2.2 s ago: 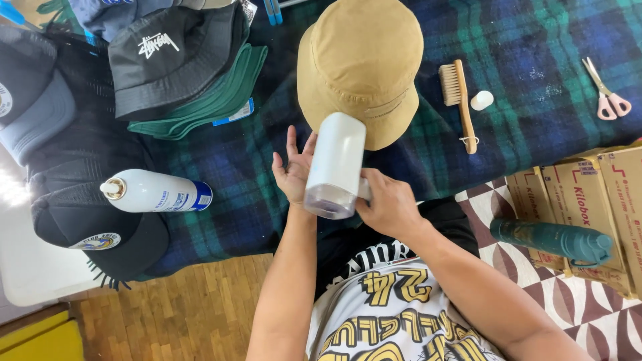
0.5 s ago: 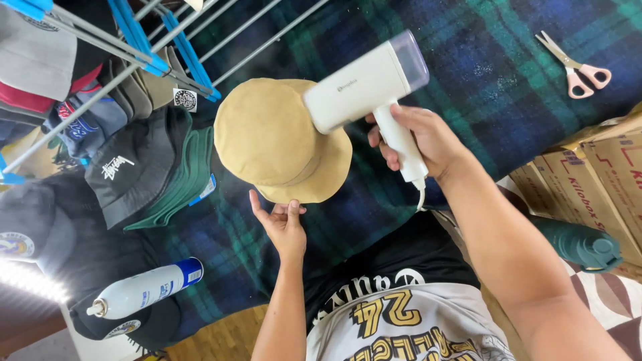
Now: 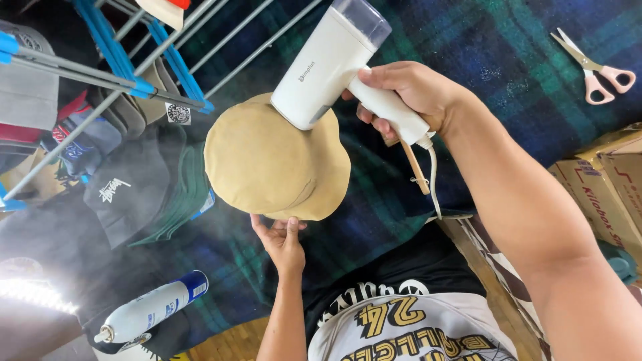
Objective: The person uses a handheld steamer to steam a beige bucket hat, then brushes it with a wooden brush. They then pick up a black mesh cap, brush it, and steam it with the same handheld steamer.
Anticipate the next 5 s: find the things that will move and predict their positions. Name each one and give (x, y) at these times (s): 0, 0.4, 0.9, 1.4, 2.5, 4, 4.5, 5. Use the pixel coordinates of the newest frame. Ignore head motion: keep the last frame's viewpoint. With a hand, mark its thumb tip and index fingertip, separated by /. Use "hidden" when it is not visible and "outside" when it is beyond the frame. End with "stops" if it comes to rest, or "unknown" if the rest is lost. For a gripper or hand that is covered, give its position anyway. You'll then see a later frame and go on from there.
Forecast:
white handheld steamer: (333, 68) (351, 68) (355, 79) (365, 105) (395, 140) (501, 93) stops
wooden brush: (412, 160) (412, 160) (412, 160) (412, 160) (412, 160) (395, 123) (339, 140) (341, 119)
right hand: (361, 75)/(350, 99) (375, 76)/(365, 96) (381, 90)/(373, 110) (387, 123)/(375, 133) (411, 166)/(389, 165) (390, 163)/(414, 139) (346, 170)/(341, 144) (352, 141)/(345, 120)

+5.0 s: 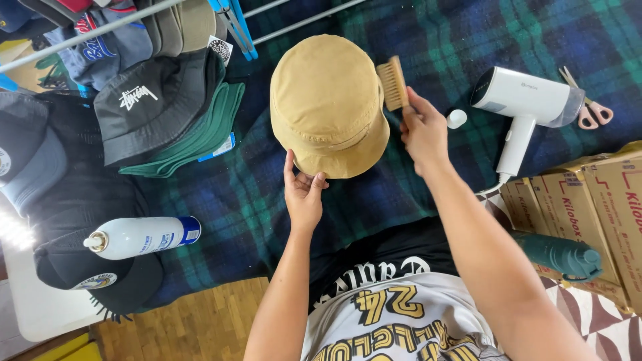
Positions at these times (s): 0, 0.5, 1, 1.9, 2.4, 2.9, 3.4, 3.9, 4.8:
wooden brush: (396, 90) (410, 127) (347, 150) (301, 38) (235, 169) (247, 162) (235, 171) (273, 170) (414, 125)
left hand: (321, 176)/(285, 152) (320, 176)/(286, 154) (320, 178)/(285, 155) (318, 177)/(287, 154) (307, 175)/(270, 160) (312, 173)/(273, 158) (312, 173)/(273, 158) (310, 174)/(270, 159) (353, 174)/(324, 166)
right hand: (409, 107)/(406, 88) (399, 154)/(412, 137) (363, 175)/(352, 165) (348, 42)/(335, 27) (298, 176)/(282, 164) (330, 171)/(301, 161) (305, 176)/(288, 170) (349, 175)/(329, 173) (423, 149)/(429, 125)

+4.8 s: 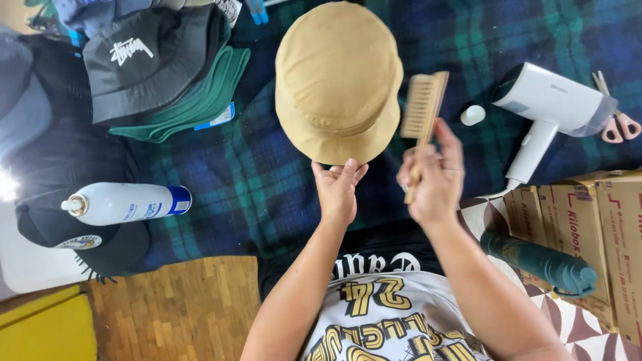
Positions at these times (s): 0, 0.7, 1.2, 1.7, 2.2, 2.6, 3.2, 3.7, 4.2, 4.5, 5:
beige bucket hat: (338, 80) (333, 83) (334, 83) (336, 80) (337, 85) (339, 99) (343, 119) (328, 71) (324, 78) stops
wooden brush: (423, 120) (423, 94) (419, 75) (444, 90) (441, 106) stops
left hand: (352, 162)/(323, 150) (354, 159)/(323, 145) (354, 160)/(323, 148) (356, 166)/(332, 152) (274, 118)/(263, 105) (280, 119)/(269, 102) (289, 136)/(272, 118) (272, 98)/(248, 84) (324, 180)/(268, 139) (322, 191)/(278, 148) (309, 181)/(285, 156)
right hand: (429, 145)/(439, 120) (420, 110)/(418, 92) (419, 83)/(416, 67) (437, 115)/(439, 92) (408, 39)/(408, 31) (394, 61)/(388, 54) (407, 83)/(399, 67) (387, 31)/(371, 27) (380, 129)/(388, 96) (377, 135)/(393, 99) (380, 132)/(395, 107)

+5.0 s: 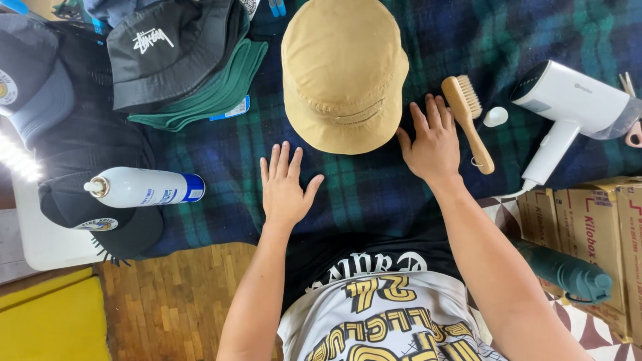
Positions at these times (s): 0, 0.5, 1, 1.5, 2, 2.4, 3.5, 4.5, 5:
left hand: (323, 175)/(300, 150) (282, 108)/(293, 105) (296, 113)/(301, 105) (329, 131)/(316, 114) (281, 96)/(286, 90) (284, 79)/(280, 64) (311, 127)/(314, 118) (285, 74)/(285, 68) (279, 56)/(285, 54)
right hand: (397, 129)/(413, 103) (419, 61)/(413, 67) (406, 59)/(392, 70) (404, 69)/(391, 86) (400, 27)/(395, 43) (386, 23)/(379, 19) (386, 30)/(377, 38) (370, 6)/(368, 19) (378, 5)/outside

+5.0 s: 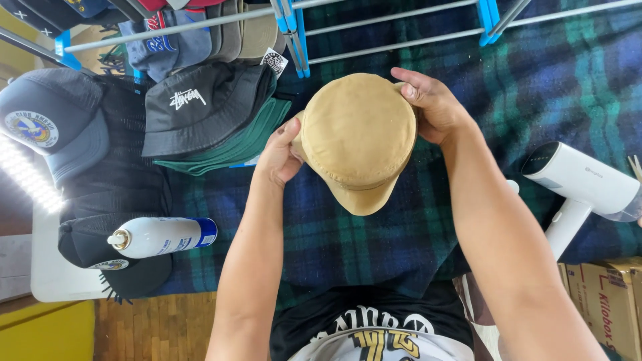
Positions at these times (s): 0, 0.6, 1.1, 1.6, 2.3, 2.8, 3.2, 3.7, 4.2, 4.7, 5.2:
left hand: (302, 119)/(307, 115) (305, 109)/(289, 89) (326, 181)/(327, 168) (321, 188)/(335, 176) (281, 134)/(302, 133) (274, 139)/(291, 115) (304, 118)/(298, 88) (298, 134)/(300, 127) (324, 190)/(327, 174) (294, 176)/(302, 162) (278, 159)/(294, 141)
right hand: (398, 88)/(392, 73) (396, 90)/(397, 61) (411, 137)/(405, 142) (416, 140)/(403, 145) (413, 103)/(407, 117) (397, 109)/(387, 101) (381, 91)/(378, 98) (400, 103)/(400, 110) (413, 150)/(399, 146) (427, 148)/(411, 142) (386, 128)/(395, 93)

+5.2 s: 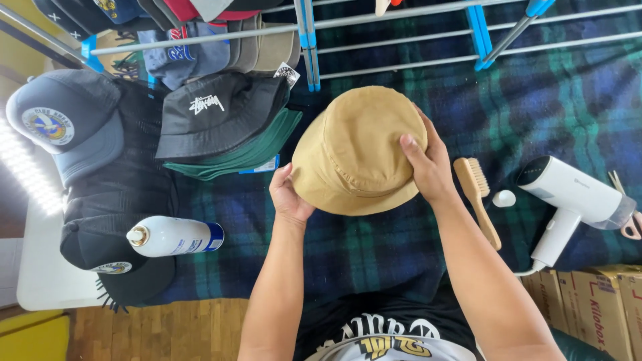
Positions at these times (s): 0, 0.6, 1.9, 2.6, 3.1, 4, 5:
beige bucket hat: (361, 150) (359, 153) (367, 151) (415, 217) (383, 237) (391, 257) (392, 260)
left hand: (291, 165)/(306, 149) (311, 177)/(314, 167) (334, 170)/(311, 103) (333, 191)/(314, 134) (332, 208)/(322, 189) (344, 233)/(348, 227) (364, 246)/(366, 245)
right hand: (404, 134)/(410, 104) (419, 124)/(407, 104) (402, 147)/(408, 115) (495, 158)/(503, 156) (405, 197)/(414, 194) (411, 214)/(408, 213) (410, 217)/(393, 218)

